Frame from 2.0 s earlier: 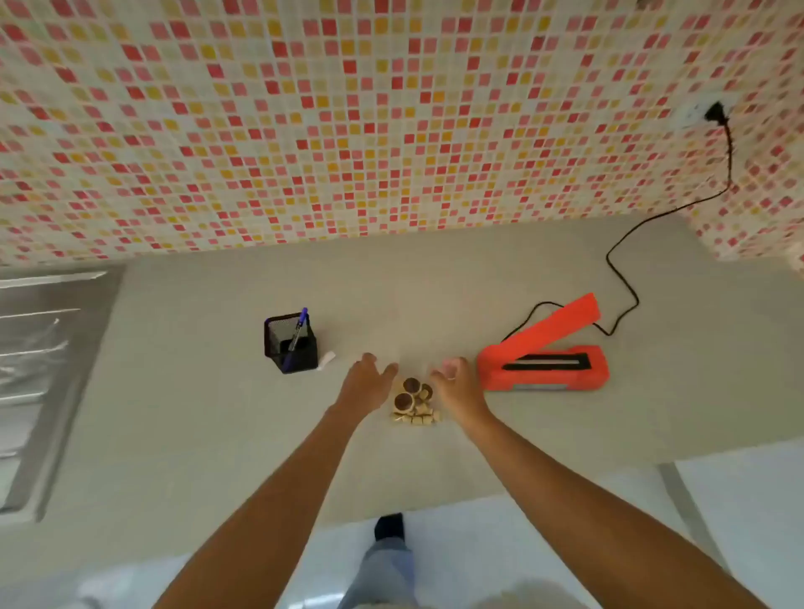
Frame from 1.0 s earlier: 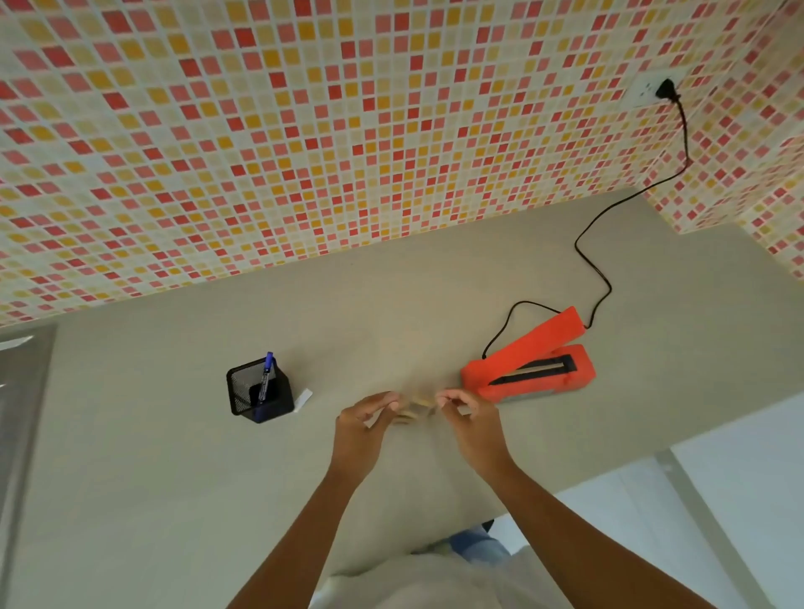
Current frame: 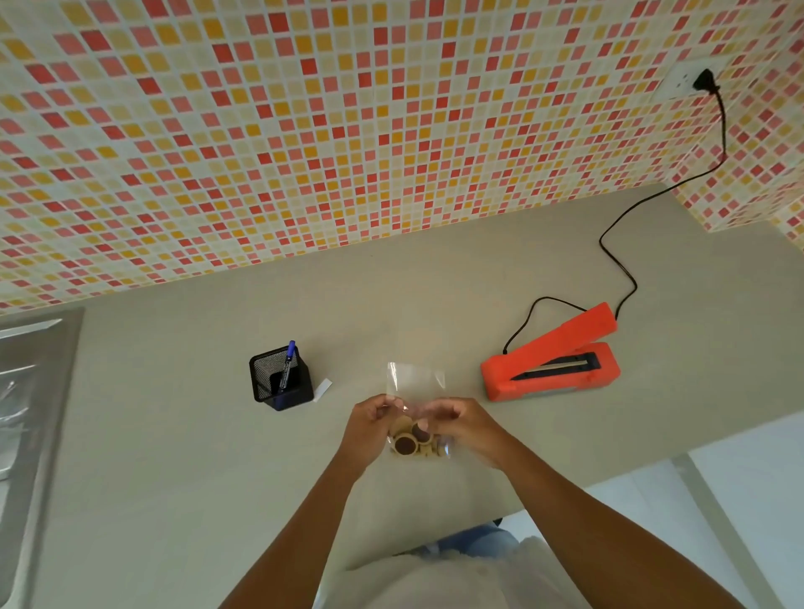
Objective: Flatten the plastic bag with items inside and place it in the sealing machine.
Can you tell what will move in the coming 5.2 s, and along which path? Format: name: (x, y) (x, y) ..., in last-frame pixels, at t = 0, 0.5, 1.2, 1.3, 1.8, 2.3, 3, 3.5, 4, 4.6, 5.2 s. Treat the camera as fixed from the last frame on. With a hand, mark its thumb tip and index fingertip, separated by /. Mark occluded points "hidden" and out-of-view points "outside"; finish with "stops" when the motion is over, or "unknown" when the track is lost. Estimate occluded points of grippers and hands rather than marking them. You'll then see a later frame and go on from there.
clear plastic bag of cookies: (417, 421) (416, 429) (413, 428) (413, 428) (409, 431) (409, 430) (411, 429) (410, 428) (410, 425) (418, 429) (504, 440)
left hand: (400, 405)/(405, 411) (394, 412)/(398, 411) (393, 413)/(389, 415) (401, 412)/(393, 417) (399, 408)/(389, 389) (398, 405)/(384, 378) (398, 405)/(384, 376) (397, 405)/(384, 378) (399, 409)/(365, 376) (404, 407)/(403, 402) (487, 422)/(493, 426)
right hand: (417, 425)/(417, 414) (421, 418)/(431, 425) (417, 418)/(439, 407) (422, 418)/(438, 395) (421, 419)/(411, 395) (424, 418)/(402, 401) (429, 420)/(453, 394) (425, 425)/(433, 422) (408, 414)/(427, 408) (421, 413)/(422, 408) (515, 429)/(511, 427)

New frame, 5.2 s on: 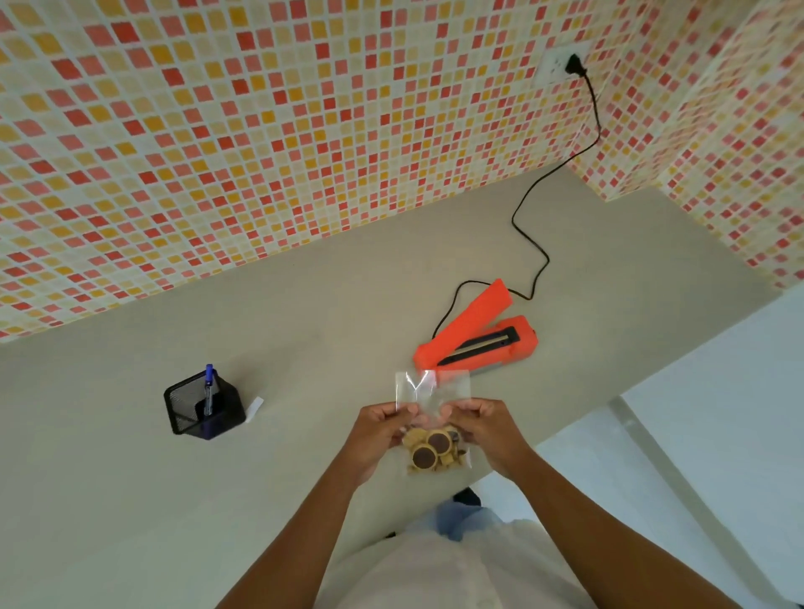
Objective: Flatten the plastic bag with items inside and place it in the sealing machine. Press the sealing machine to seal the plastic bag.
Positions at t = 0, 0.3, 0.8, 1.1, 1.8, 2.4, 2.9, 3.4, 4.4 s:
clear plastic bag of cookies: (433, 424) (485, 421) (505, 385) (504, 384) (504, 385) (501, 385) (497, 388) stops
orange heat sealer with hinged lid: (475, 337) (475, 337) (475, 337) (475, 337) (475, 337) (475, 337) (475, 337) (497, 334) (496, 334)
left hand: (416, 410)/(423, 413) (466, 406)/(473, 408) (492, 376)/(499, 382) (489, 373)/(496, 381) (485, 371)/(492, 380) (477, 367)/(487, 371) (473, 371)/(482, 377) stops
right hand: (443, 412)/(439, 410) (496, 402)/(491, 410) (513, 364)/(509, 370) (514, 356)/(514, 369) (515, 356)/(513, 368) (514, 354)/(510, 367) (527, 324)/(543, 350) (502, 276)/(515, 288) (518, 293)/(544, 297)

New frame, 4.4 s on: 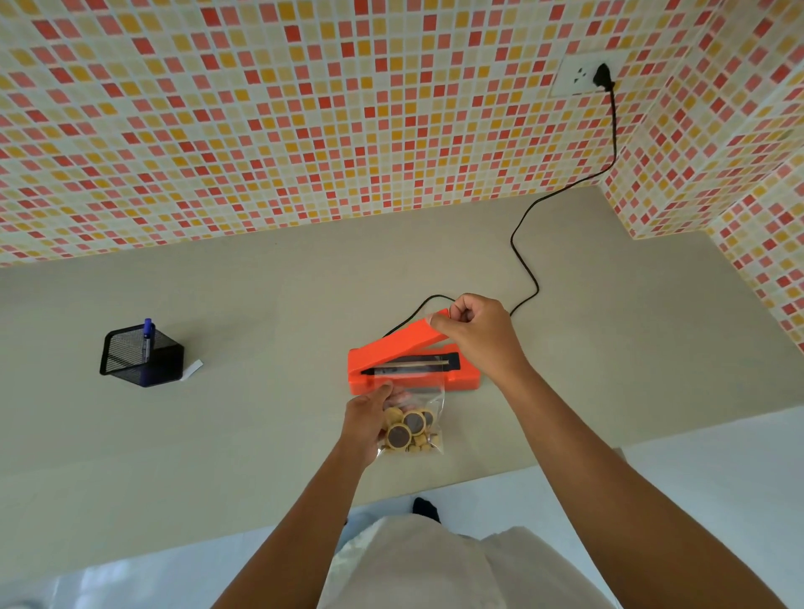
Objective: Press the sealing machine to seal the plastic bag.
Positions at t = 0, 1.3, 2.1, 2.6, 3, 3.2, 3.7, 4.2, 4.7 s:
orange heat sealer with hinged lid: (412, 355) (414, 363) (414, 367) (413, 368) (413, 368) (412, 367) (413, 367) (410, 360) (396, 358)
right hand: (430, 316)/(456, 328) (460, 341)/(485, 355) (463, 352)/(481, 367) (462, 352)/(490, 367) (463, 353)/(492, 365) (463, 353)/(490, 365) (461, 354)/(485, 366) (449, 325)/(467, 340) (421, 305)/(398, 314)

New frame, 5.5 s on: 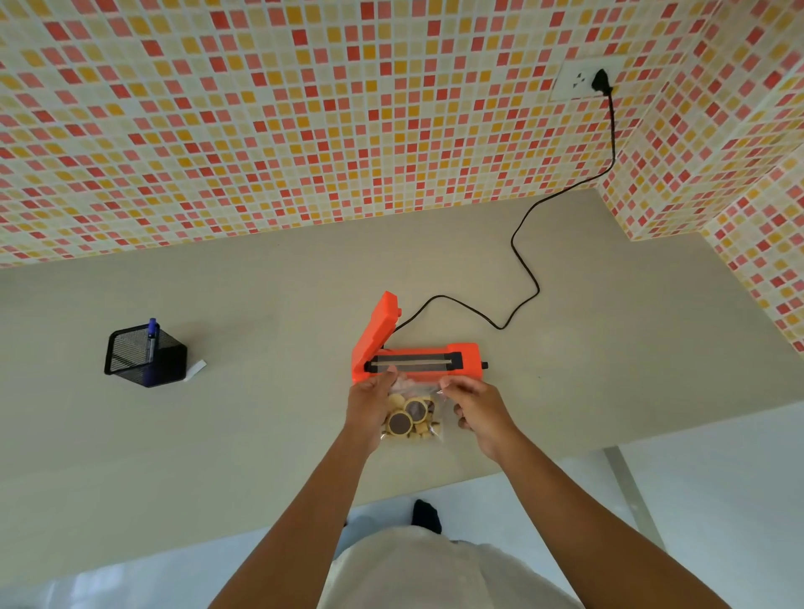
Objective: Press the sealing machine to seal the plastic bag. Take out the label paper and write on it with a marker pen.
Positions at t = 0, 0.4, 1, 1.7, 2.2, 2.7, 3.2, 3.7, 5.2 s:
clear plastic bag of cookies: (412, 402) (415, 394) (414, 400) (412, 406) (362, 425) (248, 409) (247, 386) (260, 381) (245, 371)
blue marker pen: (152, 340) (152, 340) (152, 340) (152, 340) (152, 340) (152, 340) (152, 340) (152, 340) (120, 308)
small white paper label: (195, 369) (195, 369) (195, 369) (195, 369) (195, 369) (195, 369) (195, 369) (195, 369) (166, 360)
left hand: (396, 372)/(405, 379) (391, 372)/(403, 375) (392, 373)/(405, 380) (393, 380)/(404, 386) (345, 408)/(357, 414) (232, 395)/(246, 399) (226, 384)/(225, 380) (234, 373)/(236, 372) (115, 298)/(114, 298)
right hand: (443, 386)/(437, 385) (437, 370)/(434, 364) (441, 380)/(437, 376) (441, 393)/(436, 392) (393, 421)/(389, 421) (281, 402)/(284, 406) (282, 373)/(281, 373) (289, 368)/(289, 368) (156, 326)/(160, 344)

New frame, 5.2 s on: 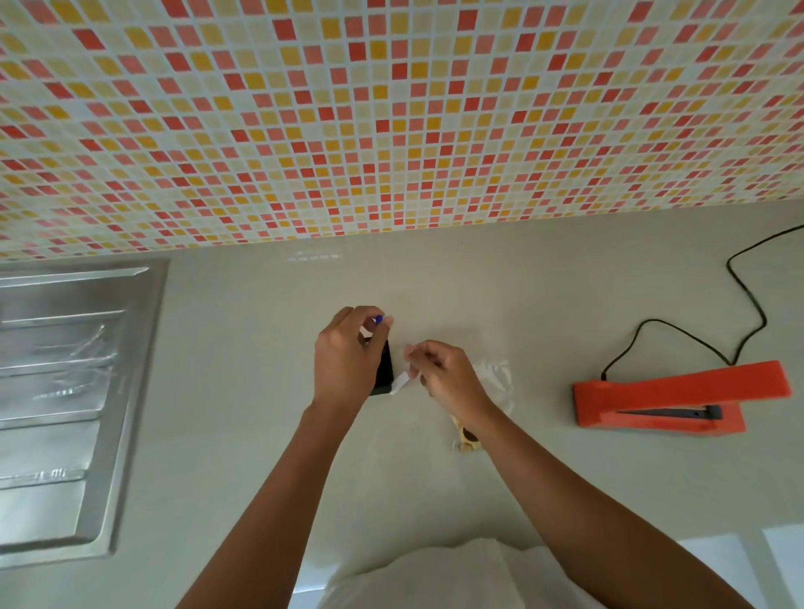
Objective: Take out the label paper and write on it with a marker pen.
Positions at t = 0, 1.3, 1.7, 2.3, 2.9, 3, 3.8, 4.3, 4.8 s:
blue marker pen: (372, 325) (425, 341) (406, 357) (407, 360) (405, 359) (405, 359) (408, 370) (423, 365) (436, 365)
small blue marker cap: hidden (381, 418) (375, 412) (382, 406) (389, 400) (387, 401) hidden hidden (380, 396)
small white paper label: (402, 380) (398, 383) (398, 383) (396, 390) (399, 385) (398, 386) (401, 388) (407, 388) (418, 393)
left hand: (383, 320)/(379, 319) (381, 422)/(384, 417) (372, 420)/(373, 417) (395, 408)/(392, 395) (386, 406)/(386, 401) (383, 407)/(384, 402) (387, 406)/(389, 410) (405, 406)/(404, 404) (406, 408)/(408, 409)
right hand: (408, 348)/(407, 366) (424, 359)/(421, 369) (409, 373)/(410, 380) (405, 377)/(412, 378) (405, 381)/(404, 362) (405, 381)/(404, 364) (403, 385)/(412, 386) (414, 385)/(427, 393) (424, 382)/(436, 392)

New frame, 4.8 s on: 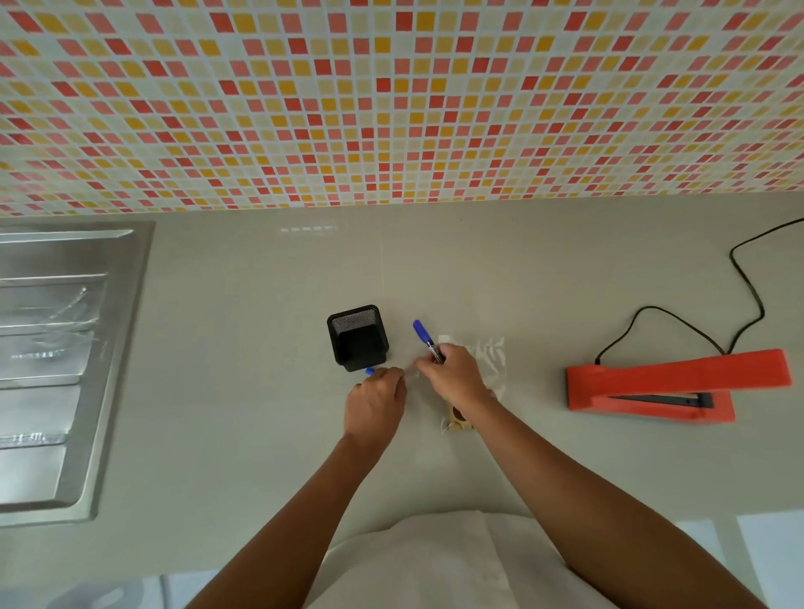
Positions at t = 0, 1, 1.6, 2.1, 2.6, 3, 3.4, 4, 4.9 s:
blue marker pen: (428, 343) (435, 363) (428, 362) (430, 364) (427, 367) (426, 370) stops
right hand: (415, 360)/(427, 370) (411, 347)/(413, 373) (409, 356)/(417, 384) stops

